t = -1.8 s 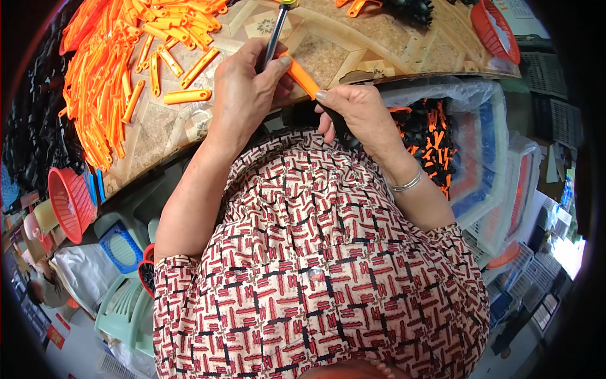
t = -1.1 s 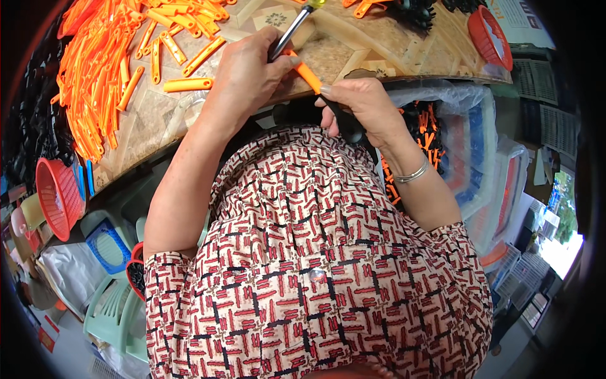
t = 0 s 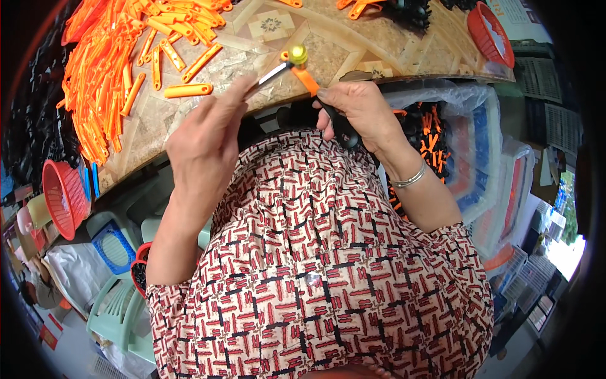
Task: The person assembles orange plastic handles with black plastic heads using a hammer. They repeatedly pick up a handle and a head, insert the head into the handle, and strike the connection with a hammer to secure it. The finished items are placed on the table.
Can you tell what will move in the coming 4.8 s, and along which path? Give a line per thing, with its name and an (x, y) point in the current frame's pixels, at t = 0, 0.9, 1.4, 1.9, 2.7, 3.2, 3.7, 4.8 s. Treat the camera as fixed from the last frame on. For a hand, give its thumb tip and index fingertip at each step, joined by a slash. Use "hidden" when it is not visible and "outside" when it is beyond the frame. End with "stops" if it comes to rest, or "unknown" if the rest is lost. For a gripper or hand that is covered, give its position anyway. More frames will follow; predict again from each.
small hammer with yellow and black head: (273, 74) (161, 56) (166, 72) (202, 71) (201, 40) (229, 36) (318, 65) (341, 59)
black pasta server with orange handle: hidden outside outside (294, 29) (311, 28) (335, 50) (333, 92) (337, 97)
orange plastic handle cover: (188, 91) (188, 91) (188, 91) (188, 91) (221, 68) (220, 51) (305, 82) (319, 86)
left hand: (237, 105)/(251, 74) (182, 84)/(178, 67) (179, 98)/(177, 87) (193, 93)/(187, 77) (210, 67)/(208, 68) (217, 59)/(212, 47) (293, 86)/(291, 71) (312, 73)/(309, 62)
right hand: (319, 88)/(315, 106) outside outside (345, 28)/(329, 32) (314, 36)/(310, 21) (341, 58)/(345, 53) (337, 93)/(333, 97) (336, 94)/(329, 98)

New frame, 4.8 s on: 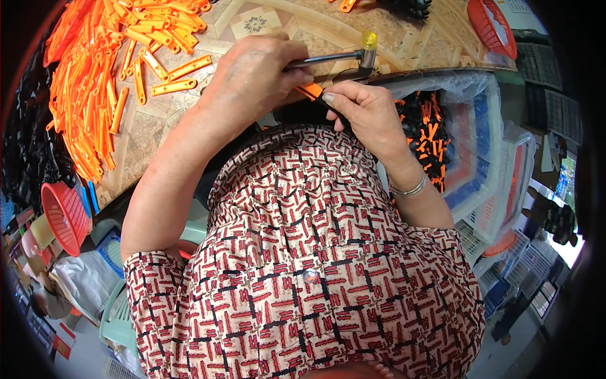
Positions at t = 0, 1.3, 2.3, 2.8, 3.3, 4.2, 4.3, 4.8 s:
small hammer with yellow and black head: (329, 58) (306, 44) (220, 65) (207, 56) (156, 71) (233, 28) (232, 28) (239, 34)
black pasta server with orange handle: (327, 99) (314, 102) (387, 108) hidden hidden hidden hidden hidden
orange plastic handle cover: (307, 89) (295, 84) (361, 86) hidden hidden hidden hidden hidden
black pasta server with orange handle: hidden hidden hidden hidden outside (283, 108) (283, 107) (289, 105)
orange plastic handle cover: (174, 87) (174, 87) (174, 87) (174, 87) (174, 87) (263, 87) (263, 87) (268, 85)
left hand: (299, 74)/(296, 62) (285, 60)/(278, 45) (200, 116)/(194, 80) (198, 96)/(192, 71) (164, 102)/(158, 96) (252, 65)/(248, 56) (249, 67)/(244, 58) (255, 69)/(249, 64)
right hand: (327, 94)/(320, 97) (304, 92)/(308, 117) (379, 107)/(380, 121) outside outside (291, 109)/(285, 119) (289, 109)/(283, 119) (288, 101)/(287, 120)

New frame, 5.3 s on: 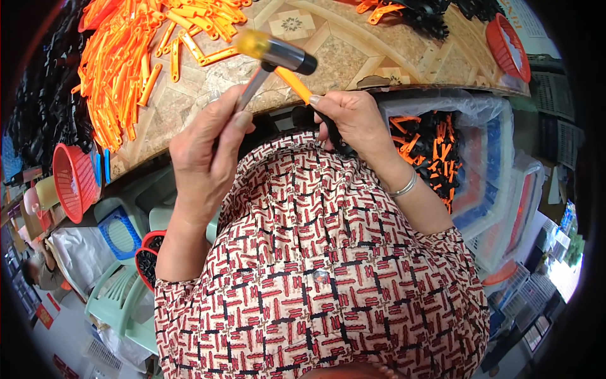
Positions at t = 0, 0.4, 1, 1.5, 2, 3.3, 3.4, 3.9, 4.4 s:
small hammer with yellow and black head: (254, 85) (271, 92) (203, 65) (211, 66) (209, 65) (265, 53) (280, 56) (319, 61) (330, 71)
black pasta server with orange handle: (315, 105) (314, 104) (442, 124) hidden hidden hidden hidden hidden hidden
orange plastic handle cover: (295, 84) (297, 84) (423, 115) hidden hidden hidden hidden hidden hidden
black pasta server with orange handle: hidden hidden (404, 16) (368, 24) (373, 74) (316, 81) (325, 92) (326, 101) (323, 106)
orange plastic handle cover: (221, 55) (221, 55) (221, 55) (221, 55) (221, 55) (272, 74) (286, 77) (309, 89) (311, 92)
bunch of black pasta servers with orange handles: (405, 12) (405, 12) (405, 12) outside outside outside stops
left hand: (245, 118)/(245, 90) (244, 124)/(250, 99) (197, 89)/(202, 71) (206, 92)/(205, 74) (201, 92)/(204, 74) (262, 86)/(264, 68) (276, 88)/(279, 74) (298, 86)/(297, 76) (305, 86)/(301, 77)
right hand: (312, 97)/(317, 121) (312, 97)/(316, 120) (453, 108)/(459, 99) outside outside (334, 89)/(341, 70) (337, 106)/(348, 89) (321, 107)/(336, 120) (322, 110)/(329, 124)

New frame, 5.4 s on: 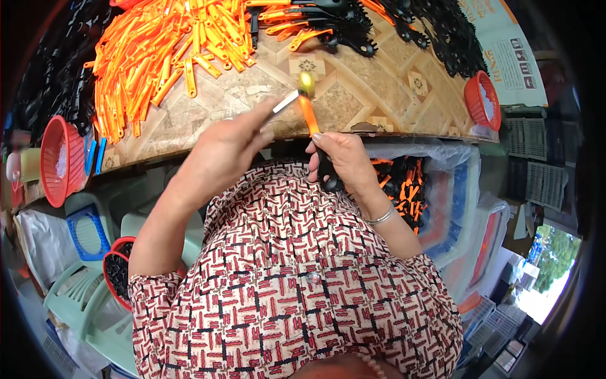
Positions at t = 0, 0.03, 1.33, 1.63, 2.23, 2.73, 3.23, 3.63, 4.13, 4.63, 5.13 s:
small hammer with yellow and black head: (285, 102) (287, 110) (248, 27) (269, 67) (236, 28) (277, 53) (243, 35) (311, 95) (328, 93) (333, 104) (300, 87)
bunch of orange plastic handle covers: hidden hidden (200, 22) (234, 40) (239, 46) stops
black pasta server with orange handle: hidden hidden hidden (295, 6) (336, 10) (357, 111) (315, 128) (322, 127) (323, 139) (322, 138) (315, 130)
left hand: (267, 130)/(272, 96) (267, 141)/(276, 106) (246, 44)/(237, 26) (253, 80)/(258, 62) (230, 50)/(232, 37) (269, 72)/(250, 71) (234, 46)/(228, 39) (290, 113)/(289, 103) (312, 109)/(307, 100) (313, 111)/(307, 101) (282, 105)/(283, 83)
right hand: (317, 136)/(310, 152) (316, 135)/(309, 152) (358, 64)/(364, 28) (312, 41)/(312, 7) (349, 16)/(350, 5) (359, 133)/(353, 129) (325, 149)/(313, 147) (326, 139)/(312, 143) (327, 149)/(314, 151) (320, 130)/(312, 153) (320, 123)/(314, 151)

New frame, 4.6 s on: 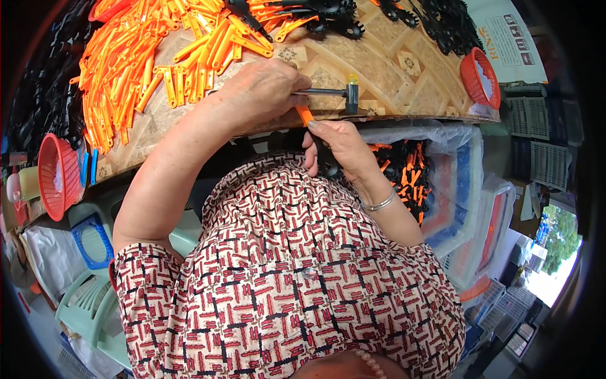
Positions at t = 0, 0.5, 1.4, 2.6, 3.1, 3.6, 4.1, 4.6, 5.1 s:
small hammer with yellow and black head: (323, 92) (284, 77) (299, 60) (292, 97) (193, 49) (185, 45) (283, 34) (284, 47) (300, 59)
orange plastic handle cover: (304, 113) (294, 97) (299, 105) (304, 101) hidden hidden hidden hidden hidden
black pasta server with orange handle: hidden hidden hidden hidden hidden (312, 3) (338, 87) (314, 126) (313, 128)
orange plastic handle cover: hidden hidden hidden hidden hidden hidden (263, 50) (305, 97) (304, 102)
left hand: (302, 100)/(296, 91) (267, 98)/(266, 75) (293, 87)/(283, 81) (247, 132)/(274, 102) (210, 82)/(201, 62) (198, 72)/(196, 68) (251, 53)/(253, 42) (308, 90)/(302, 78) (307, 98)/(298, 91)
right hand: (312, 119)/(306, 144) (311, 113)/(307, 142) (317, 113)/(303, 139) (313, 121)/(308, 138) (417, 115)/(421, 110) (309, 4)/outside (349, 107)/(346, 102) (315, 132)/(304, 141) (315, 128)/(304, 138)

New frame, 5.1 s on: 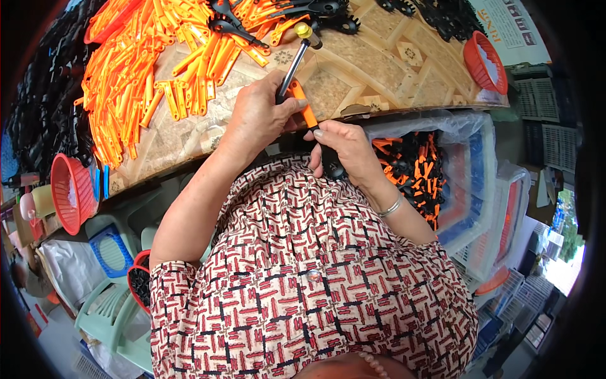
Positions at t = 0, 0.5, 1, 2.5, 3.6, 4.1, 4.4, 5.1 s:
small hammer with yellow and black head: (295, 63) (272, 76) (294, 121) (235, 42) (321, 94) (329, 95) (325, 77) (288, 111)
black pasta server with orange handle: hidden hidden hidden (359, 9) (328, 121) (331, 126) (328, 124) (315, 130)
orange plastic handle cover: hidden hidden hidden hidden (311, 113) (319, 116) (312, 109) (299, 105)
left hand: (305, 101)/(296, 95) (263, 110)/(267, 76) (258, 154)/(284, 122) (234, 64)/(222, 63) (301, 108)/(295, 94) (309, 107)/(304, 96) (299, 91)/(296, 81) (248, 151)/(270, 120)
right hand: (317, 130)/(307, 141) (314, 122)/(313, 145) (315, 125)/(310, 141) outside (323, 130)/(329, 139) (324, 128)/(331, 141) (324, 120)/(327, 139) (311, 124)/(309, 139)

